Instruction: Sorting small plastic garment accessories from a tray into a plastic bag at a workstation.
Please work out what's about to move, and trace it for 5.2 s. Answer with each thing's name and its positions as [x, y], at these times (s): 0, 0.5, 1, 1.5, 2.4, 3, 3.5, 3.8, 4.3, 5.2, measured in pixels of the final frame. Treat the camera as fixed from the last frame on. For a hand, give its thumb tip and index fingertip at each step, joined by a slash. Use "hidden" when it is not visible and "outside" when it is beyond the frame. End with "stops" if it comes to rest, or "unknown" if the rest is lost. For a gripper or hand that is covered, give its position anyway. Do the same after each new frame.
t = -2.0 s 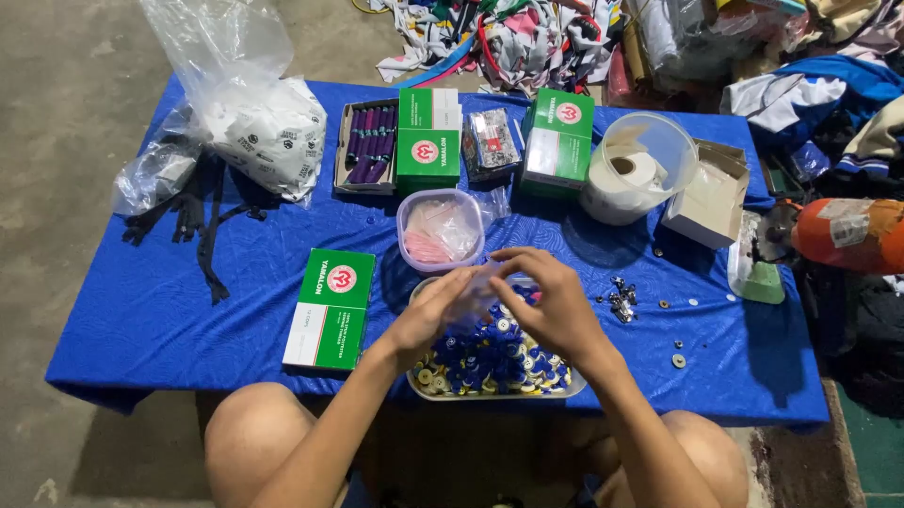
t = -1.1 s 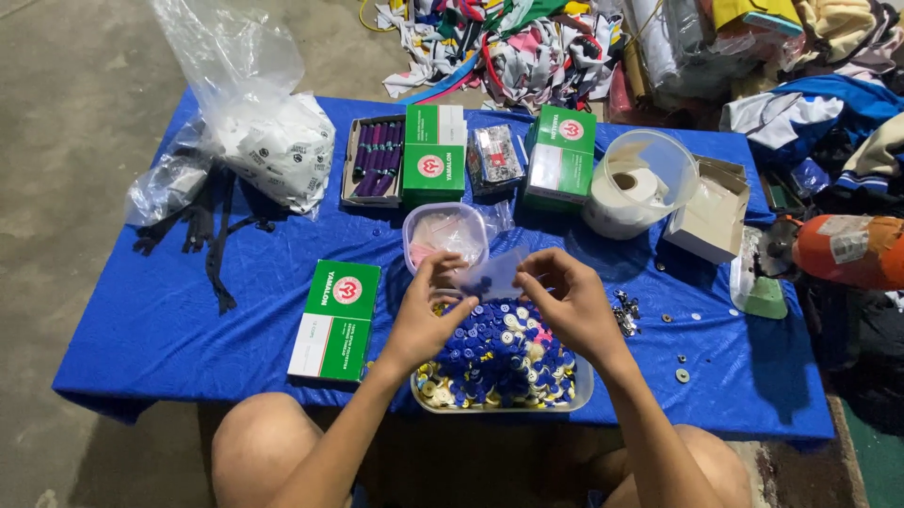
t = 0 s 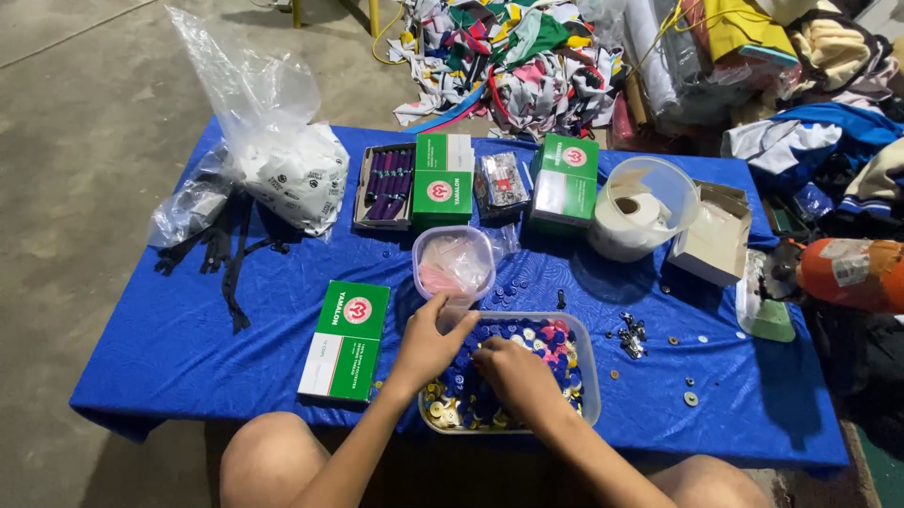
small clear plastic bag: [453, 313] [467, 324] [463, 321] [464, 322] [465, 321] [470, 332] [484, 334] stops
left hand: [477, 313]/[470, 302] [503, 329]/[500, 317] [497, 330]/[496, 316] [498, 329]/[497, 315] [489, 315]/[493, 319] [491, 328]/[496, 319] [506, 344]/[490, 327] [502, 344]/[490, 319] [504, 352]/[483, 318] [502, 359]/[487, 322]
right hand: [478, 363]/[474, 360] [499, 335]/[500, 314] [502, 332]/[500, 308] [495, 336]/[496, 311] [498, 332]/[501, 309] [513, 323]/[513, 302] [505, 332]/[503, 309] [508, 331]/[505, 307] [509, 338]/[497, 315] [508, 342]/[494, 325]

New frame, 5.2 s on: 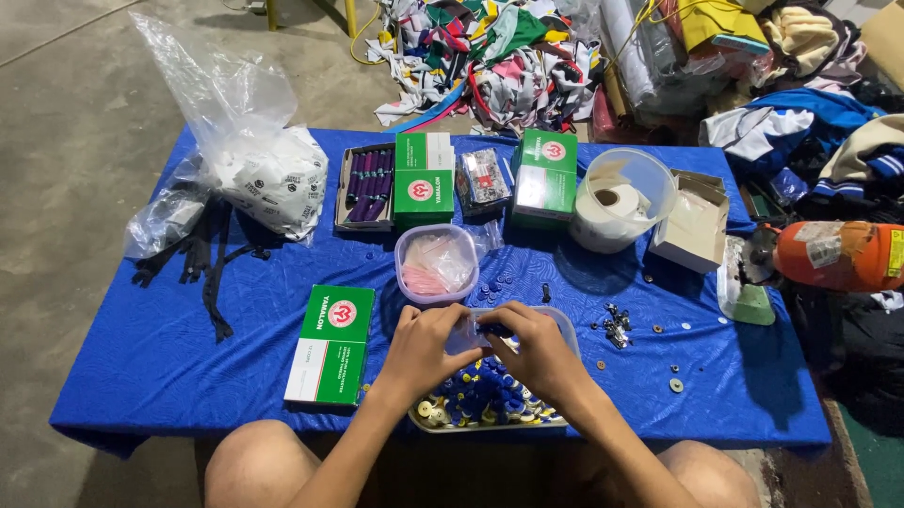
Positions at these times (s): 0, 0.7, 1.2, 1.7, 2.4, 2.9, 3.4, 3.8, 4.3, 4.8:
small clear plastic bag: [465, 334] [465, 340] [473, 343] [469, 337] [469, 335] [451, 331] [424, 319] [451, 324] stops
left hand: [485, 355]/[469, 320] [482, 362]/[478, 322] [486, 366]/[483, 324] [487, 360]/[480, 326] [487, 357]/[478, 320] [472, 311]/[472, 294] [416, 277]/[449, 287] [487, 333]/[481, 320] [482, 328]/[475, 314] [483, 328]/[474, 288]
right hand: [490, 339]/[475, 322] [481, 339]/[490, 335] [479, 330]/[505, 348] [484, 330]/[481, 330] [498, 334]/[473, 314] [512, 290]/[499, 283] [446, 370]/[442, 361] [481, 324]/[479, 316] [483, 322]/[473, 312] [496, 307]/[485, 304]

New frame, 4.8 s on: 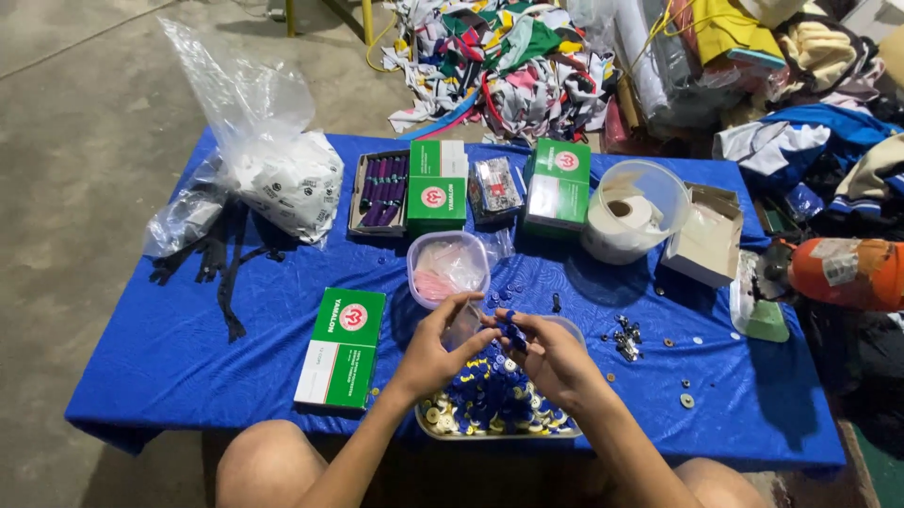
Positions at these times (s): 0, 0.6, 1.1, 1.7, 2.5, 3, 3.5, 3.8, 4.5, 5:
small clear plastic bag: [463, 326] [481, 341] stops
left hand: [495, 335]/[486, 295] [504, 359]/[489, 326] [492, 358]/[494, 331] [496, 357]/[500, 337] [497, 359]/[499, 332] [497, 360]/[498, 333] [496, 357]/[496, 332] [498, 357]/[493, 333] [503, 362]/[494, 338] [506, 362]/[490, 346]
right hand: [507, 315]/[497, 311] [503, 333]/[492, 321] [498, 350]/[479, 325] [491, 344]/[482, 333] [492, 341]/[486, 326] [497, 347]/[483, 330] [506, 334]/[487, 313] [497, 334]/[481, 314] [509, 339]/[486, 310] [507, 342]/[483, 308]

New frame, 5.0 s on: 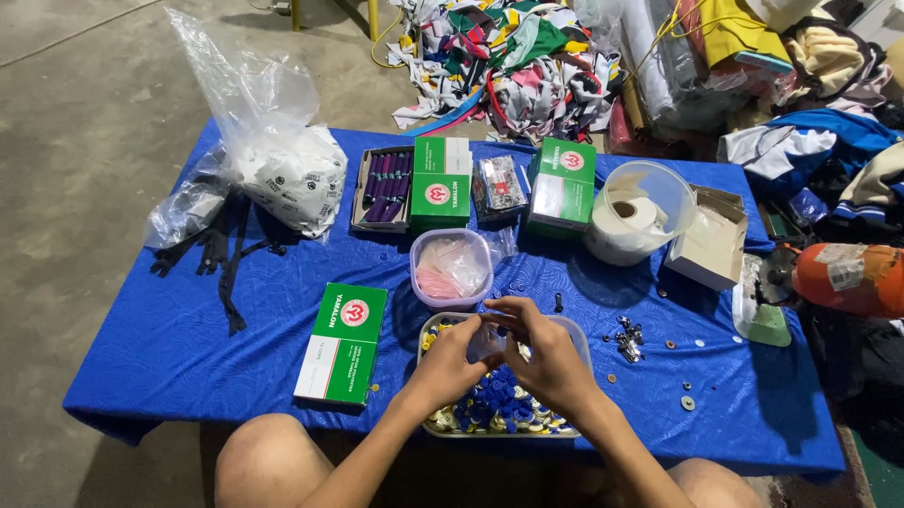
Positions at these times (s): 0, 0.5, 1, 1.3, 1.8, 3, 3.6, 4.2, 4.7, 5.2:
small clear plastic bag: [487, 341] [484, 342] [449, 318] [444, 307] [463, 344] [467, 333] [470, 332] [474, 339] [476, 347] [481, 347]
left hand: [509, 360]/[493, 344] [500, 361]/[502, 335] [467, 307]/[465, 305] [462, 301]/[455, 292] [471, 351]/[460, 342] [495, 340]/[488, 324] [499, 339]/[495, 323] [483, 353]/[482, 323] [486, 370]/[489, 334] [489, 371]/[487, 338]
right hand: [511, 340]/[488, 305] [491, 341]/[491, 307] [491, 370]/[488, 330] [474, 390]/[474, 329] [491, 378]/[480, 358] [498, 336]/[489, 320] [500, 341]/[494, 315] [504, 338]/[498, 317] [503, 350]/[489, 326] [500, 354]/[487, 332]

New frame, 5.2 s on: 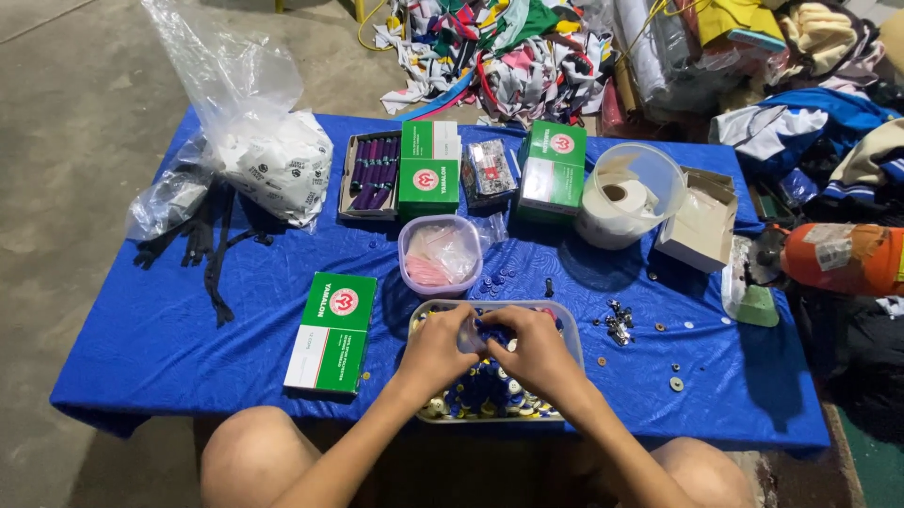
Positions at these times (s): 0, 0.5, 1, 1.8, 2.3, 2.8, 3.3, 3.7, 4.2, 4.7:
small clear plastic bag: [470, 336] [473, 328] [474, 332] [475, 329] [458, 312] [425, 295] [429, 296] [440, 310] [452, 314] [449, 313]
left hand: [479, 359]/[476, 326] [479, 349]/[481, 319] [478, 350]/[488, 316] [484, 351]/[490, 314] [490, 325]/[477, 297] [449, 277]/[441, 277] [441, 275]/[444, 273] [466, 310]/[458, 301] [480, 324]/[478, 307] [480, 321]/[479, 307]
right hand: [490, 342]/[476, 320] [494, 331]/[481, 318] [488, 338]/[481, 331] [494, 327]/[483, 306] [499, 304]/[493, 292] [473, 356]/[473, 337] [442, 353]/[445, 335] [466, 333]/[461, 322] [499, 323]/[484, 307] [487, 328]/[476, 306]

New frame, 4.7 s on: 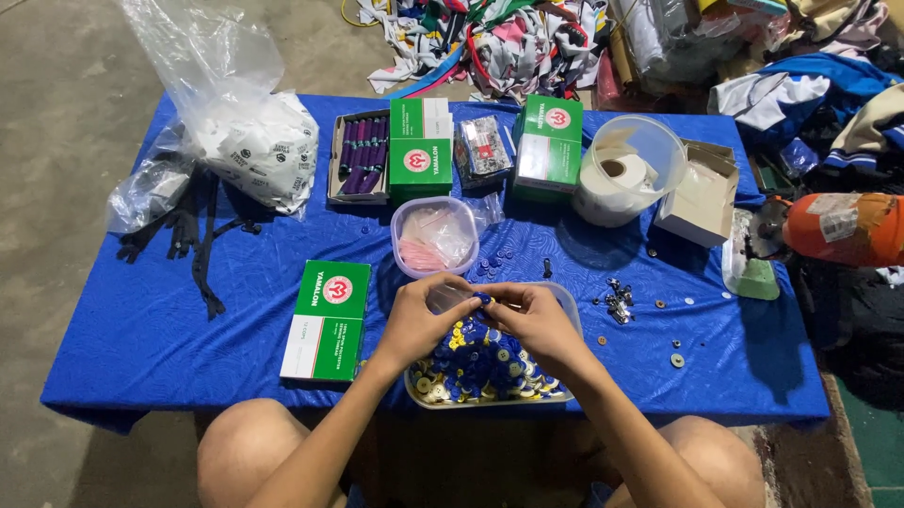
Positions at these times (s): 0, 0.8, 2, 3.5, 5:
small clear plastic bag: [446, 298] [451, 303] [469, 320] [471, 313] [468, 349]
left hand: [479, 304]/[477, 290] [476, 304]/[479, 293] [477, 333]/[478, 312] [492, 325]/[485, 310] [466, 371]/[470, 341]
right hand: [486, 312]/[473, 289] [480, 298]/[470, 288] [483, 314]/[473, 301] [491, 304]/[476, 279] [485, 385]/[483, 352]

